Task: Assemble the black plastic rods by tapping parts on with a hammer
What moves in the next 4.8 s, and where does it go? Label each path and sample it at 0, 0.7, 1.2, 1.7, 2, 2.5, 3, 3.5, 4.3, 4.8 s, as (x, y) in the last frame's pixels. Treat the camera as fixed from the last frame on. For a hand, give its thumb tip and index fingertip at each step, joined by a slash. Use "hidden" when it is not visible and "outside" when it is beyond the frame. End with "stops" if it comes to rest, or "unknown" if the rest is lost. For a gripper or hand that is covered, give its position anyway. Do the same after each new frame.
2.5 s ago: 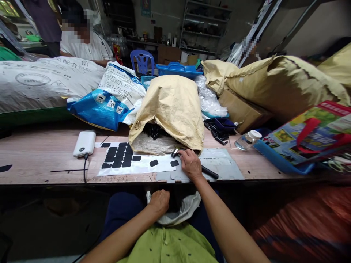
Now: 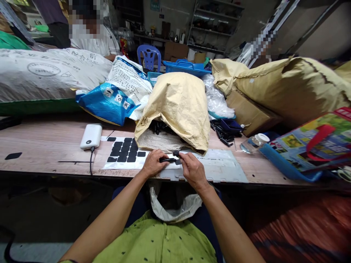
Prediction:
small hammer with black handle: (177, 154) (181, 152) (183, 151) (183, 151) (183, 151) (182, 151) (183, 152) (183, 152) (175, 156) (177, 155)
left hand: (168, 162)/(169, 159) (168, 162)/(169, 159) (168, 162)/(169, 159) (170, 163)/(170, 161) (175, 200)/(176, 198) (173, 171)/(174, 171) (158, 128)/(155, 127) (167, 162)/(169, 159) (170, 162)/(170, 158) (170, 162)/(170, 158)
right hand: (183, 160)/(178, 154) (186, 158)/(182, 152) (188, 155)/(186, 151) (188, 155)/(186, 151) (188, 155)/(186, 151) (189, 155)/(186, 151) (189, 155)/(186, 151) (189, 155)/(186, 151) (180, 159)/(176, 153) (182, 160)/(177, 155)

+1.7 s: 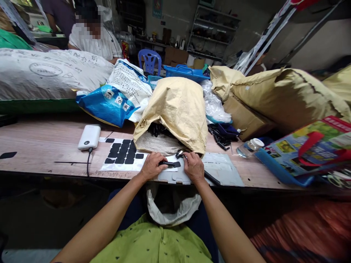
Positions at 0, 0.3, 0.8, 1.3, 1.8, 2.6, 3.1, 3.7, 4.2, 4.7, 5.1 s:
small hammer with black handle: (180, 154) (181, 154) (180, 154) (181, 155) (181, 154) (173, 159) (175, 158) (181, 154) stops
left hand: (168, 166)/(168, 164) (171, 203)/(173, 201) (171, 174)/(172, 174) (156, 130)/(154, 129) (164, 164)/(167, 161) (168, 165)/(167, 161) (168, 165)/(168, 161) (166, 166)/(168, 161) (167, 164)/(167, 160) (165, 201)/(168, 200) (174, 185)/(173, 186)
right hand: (186, 158)/(184, 154) (186, 158)/(184, 154) (186, 158)/(184, 154) (186, 158)/(184, 154) (186, 158)/(184, 154) (178, 162)/(174, 156) (180, 163)/(175, 157) (188, 158)/(184, 154) stops

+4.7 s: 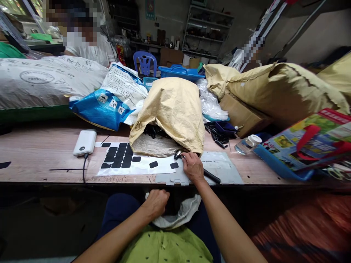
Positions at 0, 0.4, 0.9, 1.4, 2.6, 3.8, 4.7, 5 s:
small hammer with black handle: (179, 155) (178, 155) (179, 155) (179, 154) (166, 160) (179, 155) stops
black plastic rod: hidden hidden hidden (163, 157) (161, 162) (164, 165) hidden hidden
left hand: (164, 203)/(168, 202) (172, 187)/(172, 188) (154, 128)/(152, 130) (162, 159)/(161, 158) (165, 166)/(164, 163) (165, 168)/(165, 165) (166, 157)/(165, 157) (156, 135)/(151, 134)
right hand: (184, 158)/(182, 154) (184, 158)/(182, 154) (184, 158)/(182, 154) (184, 158)/(182, 154) (172, 165)/(168, 159) (185, 159)/(182, 154) stops

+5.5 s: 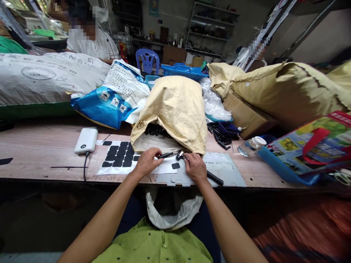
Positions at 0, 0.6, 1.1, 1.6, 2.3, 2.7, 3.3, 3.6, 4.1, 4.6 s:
small hammer with black handle: (181, 155) (181, 155) (181, 155) (181, 155) (181, 155) (181, 152) (170, 156) (174, 158) (180, 156) (180, 157)
black plastic rod: (166, 155) (167, 163) (168, 164) (168, 163) (168, 163) (167, 162) (166, 162) (167, 163) (167, 162) hidden
left hand: (161, 158)/(161, 155) (166, 165)/(165, 161) (166, 166)/(166, 162) (166, 165)/(166, 162) (166, 166)/(166, 162) (166, 165)/(166, 162) (166, 165)/(166, 162) (165, 165)/(166, 162) (165, 165)/(165, 162) (168, 205)/(170, 201)
right hand: (186, 159)/(184, 155) (186, 159)/(185, 155) (186, 159)/(185, 155) (186, 159)/(185, 155) (186, 159)/(184, 155) (185, 157)/(181, 153) (175, 162)/(171, 158) (179, 162)/(175, 158) (186, 160)/(183, 156) (186, 160)/(183, 156)

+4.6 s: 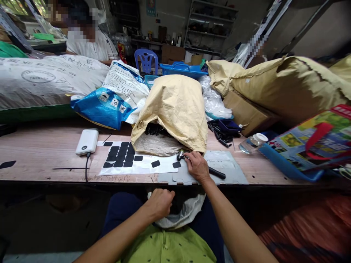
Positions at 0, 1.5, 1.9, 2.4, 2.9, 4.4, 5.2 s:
small hammer with black handle: (181, 156) (181, 155) (181, 155) (172, 156) (173, 160) (180, 155) (180, 155)
left hand: (170, 204)/(172, 200) (165, 163)/(165, 160) (167, 164)/(166, 160) (167, 164)/(167, 160) (167, 164)/(166, 160) (169, 206)/(170, 203) (166, 141)/(163, 141)
right hand: (186, 158)/(184, 155) (187, 158)/(184, 155) (187, 158)/(184, 155) (177, 162)/(172, 156) (180, 163)/(174, 157) (185, 158)/(183, 154) (185, 158)/(183, 154)

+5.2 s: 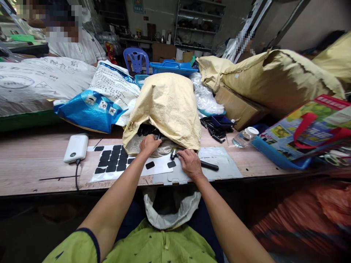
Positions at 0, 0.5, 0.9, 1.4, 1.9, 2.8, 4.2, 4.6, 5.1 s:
small hammer with black handle: (174, 154) (174, 154) (175, 153) (163, 161) (170, 156) (174, 153) stops
black plastic rod: (159, 138) (161, 163) (160, 163) (157, 162) (161, 163) (160, 163) hidden hidden hidden
left hand: (160, 141)/(156, 142) (161, 166)/(159, 162) (162, 165)/(160, 162) (163, 165)/(161, 161) (162, 166)/(161, 162) (162, 166)/(160, 162) (153, 132)/(152, 131) (152, 135)/(150, 133) (161, 163)/(161, 159)
right hand: (179, 156)/(177, 153) (179, 157)/(177, 153) (180, 155)/(176, 152) (169, 163)/(164, 158) (175, 160)/(171, 155) (180, 155)/(177, 152) stops

